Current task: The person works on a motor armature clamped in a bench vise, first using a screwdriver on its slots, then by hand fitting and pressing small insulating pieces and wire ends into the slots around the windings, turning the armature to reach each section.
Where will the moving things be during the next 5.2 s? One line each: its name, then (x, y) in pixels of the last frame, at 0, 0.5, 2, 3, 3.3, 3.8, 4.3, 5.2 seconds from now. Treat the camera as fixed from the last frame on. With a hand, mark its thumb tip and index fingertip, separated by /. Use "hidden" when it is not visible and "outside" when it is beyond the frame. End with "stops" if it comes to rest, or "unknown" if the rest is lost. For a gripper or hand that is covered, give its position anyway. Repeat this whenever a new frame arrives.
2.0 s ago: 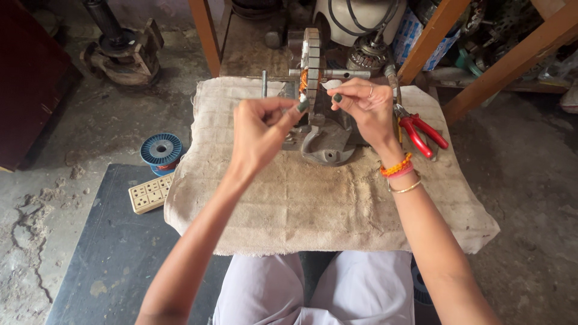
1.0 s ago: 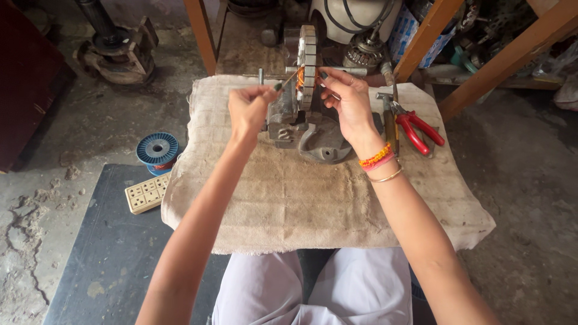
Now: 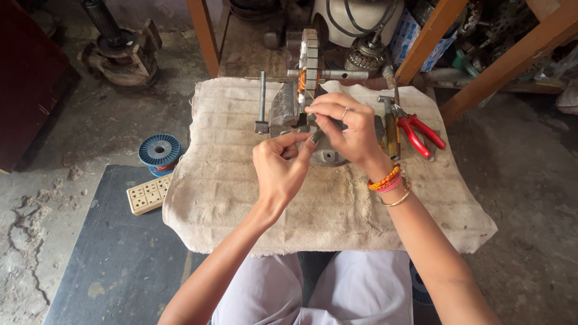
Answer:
thin copper wire strand: (310, 110) (315, 84) (303, 110) (310, 70) (304, 69) (293, 102) (310, 107) (312, 71)
left hand: (311, 140)/(309, 135) (300, 84)/(302, 82) (300, 129)/(300, 124) (283, 68)/(288, 60) (279, 72)/(280, 65) (282, 123)/(284, 121) (312, 132)/(310, 127) (287, 66)/(289, 60)
right hand: (316, 114)/(311, 108) (330, 88)/(325, 85) (306, 116)/(295, 106) (335, 76)/(332, 78) (327, 71)/(324, 71) (325, 106)/(315, 98) (315, 105)/(311, 100) (340, 75)/(336, 77)

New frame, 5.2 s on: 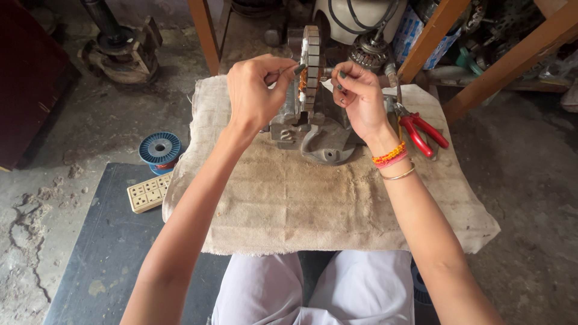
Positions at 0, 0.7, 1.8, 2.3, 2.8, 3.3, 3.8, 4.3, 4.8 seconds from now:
thin copper wire strand: (314, 72) (292, 105) (319, 89) (308, 71) (289, 108) (308, 120) (322, 105) (313, 75) (288, 89)
left hand: (289, 67)/(291, 61) (278, 127)/(285, 127) (288, 104)/(291, 96) (283, 75)/(285, 66) (274, 135)/(277, 135) (309, 145)/(309, 139) (310, 133)/(310, 125) (288, 73)/(290, 62) (264, 111)/(268, 107)
right hand: (341, 76)/(337, 78) (331, 101)/(321, 94) (337, 91)/(331, 95) (332, 77)/(329, 79) (333, 111)/(329, 103) (311, 119)/(309, 114) (333, 93)/(327, 96) (338, 79)/(332, 84) (345, 88)/(339, 80)

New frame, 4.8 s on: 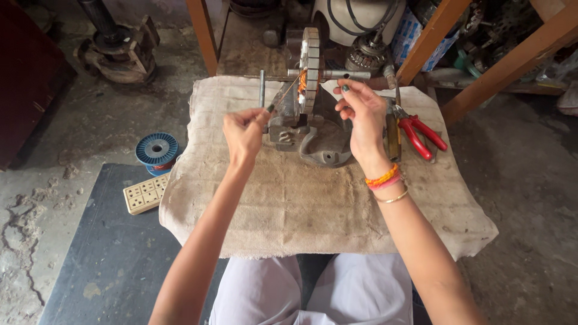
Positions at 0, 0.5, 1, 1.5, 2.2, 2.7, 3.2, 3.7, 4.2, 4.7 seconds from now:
thin copper wire strand: (286, 91) (304, 116) (320, 106) (315, 97) (310, 78) (302, 80) (288, 106) (307, 118) (322, 111) (311, 90)
left hand: (262, 114)/(266, 110) (304, 137)/(301, 131) (323, 131)/(319, 125) (295, 99)/(298, 94) (287, 74)/(289, 66) (277, 81)/(277, 74) (270, 130)/(274, 128) (307, 139)/(306, 132) (315, 132)/(315, 122) (291, 87)/(293, 80)
right hand: (343, 91)/(338, 83) (304, 117)/(300, 110) (322, 99)/(317, 99) (333, 105)/(331, 108) (329, 79)/(324, 80) (326, 83)/(322, 81) (335, 100)/(328, 94) (310, 118)/(305, 111) (325, 110)/(324, 109) (328, 95)/(326, 97)

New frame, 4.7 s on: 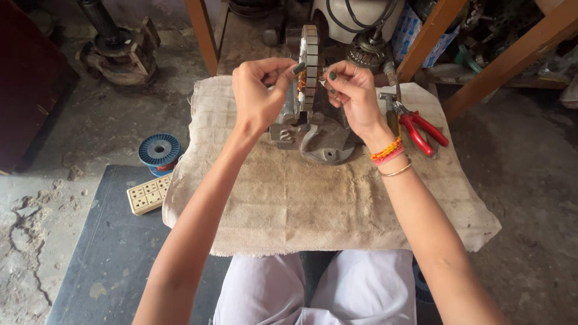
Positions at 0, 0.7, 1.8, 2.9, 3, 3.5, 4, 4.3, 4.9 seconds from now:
thin copper wire strand: (312, 72) (292, 81) (321, 107) (304, 80) (295, 83) (289, 102) (295, 118) (304, 115) (312, 108)
left hand: (290, 69)/(292, 61) (276, 94)/(277, 90) (324, 131)/(321, 124) (280, 84)/(282, 77) (276, 88)/(279, 83) (274, 127)/(276, 122) (290, 139)/(289, 131) (292, 134)/(293, 125) (292, 124)/(293, 114)
right hand: (331, 77)/(329, 79) (333, 85)/(330, 78) (324, 101)/(319, 100) (326, 82)/(323, 81) (325, 84)/(323, 80) (321, 104)/(314, 97) (297, 126)/(292, 118) (309, 114)/(304, 109) (324, 107)/(321, 103)

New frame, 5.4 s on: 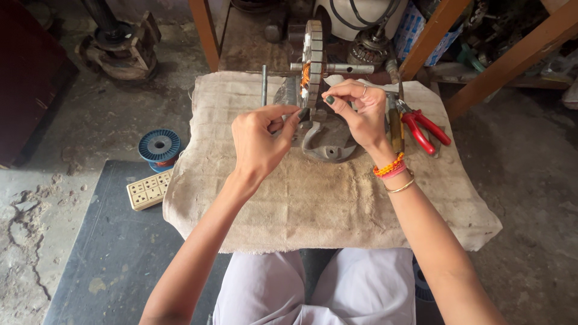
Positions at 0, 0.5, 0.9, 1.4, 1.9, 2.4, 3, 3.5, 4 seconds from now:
thin copper wire strand: (315, 101) (301, 124) (314, 106) (327, 89) (317, 52) (307, 54) (291, 92) (307, 98) (315, 97)
left hand: (293, 117)/(295, 107) (294, 146)/(295, 135) (314, 149)/(318, 139) (318, 120)/(321, 110) (297, 49)/(298, 38) (282, 59)/(283, 53) (278, 110)/(282, 107) (305, 116)/(301, 111) (294, 114)/(294, 111)
right hand: (329, 100)/(327, 96) (306, 125)/(302, 121) (319, 103)/(315, 96) (333, 79)/(328, 77) (336, 57)/(332, 54) (333, 53)/(329, 48) (316, 95)/(298, 83) (313, 95)/(306, 88) (326, 93)/(321, 91)

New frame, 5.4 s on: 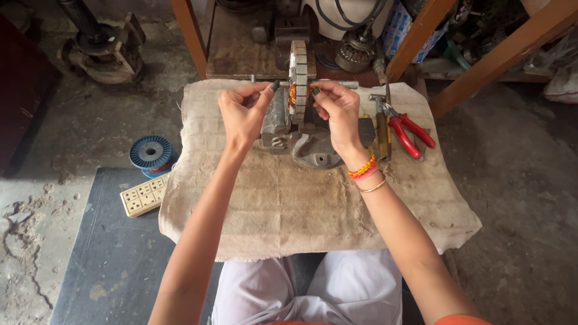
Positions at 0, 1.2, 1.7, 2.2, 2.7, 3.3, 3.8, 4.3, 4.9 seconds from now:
thin copper wire strand: (291, 86) (312, 115) (308, 96) (281, 88) (291, 124) (309, 110) (295, 83) (294, 84) (274, 97)
left hand: (273, 88)/(270, 84) (308, 133)/(310, 126) (287, 105)/(291, 101) (263, 98)/(265, 95) (290, 142)/(291, 138) (290, 128)/(291, 126) (276, 85)/(275, 78) (270, 89)/(271, 81) (250, 118)/(253, 114)
right hand: (316, 92)/(312, 87) (319, 111)/(315, 108) (321, 95)/(321, 93) (317, 93)/(314, 87) (300, 128)/(289, 120) (330, 101)/(326, 105) (319, 83)/(316, 83) (316, 84)/(314, 83) (330, 89)/(326, 79)

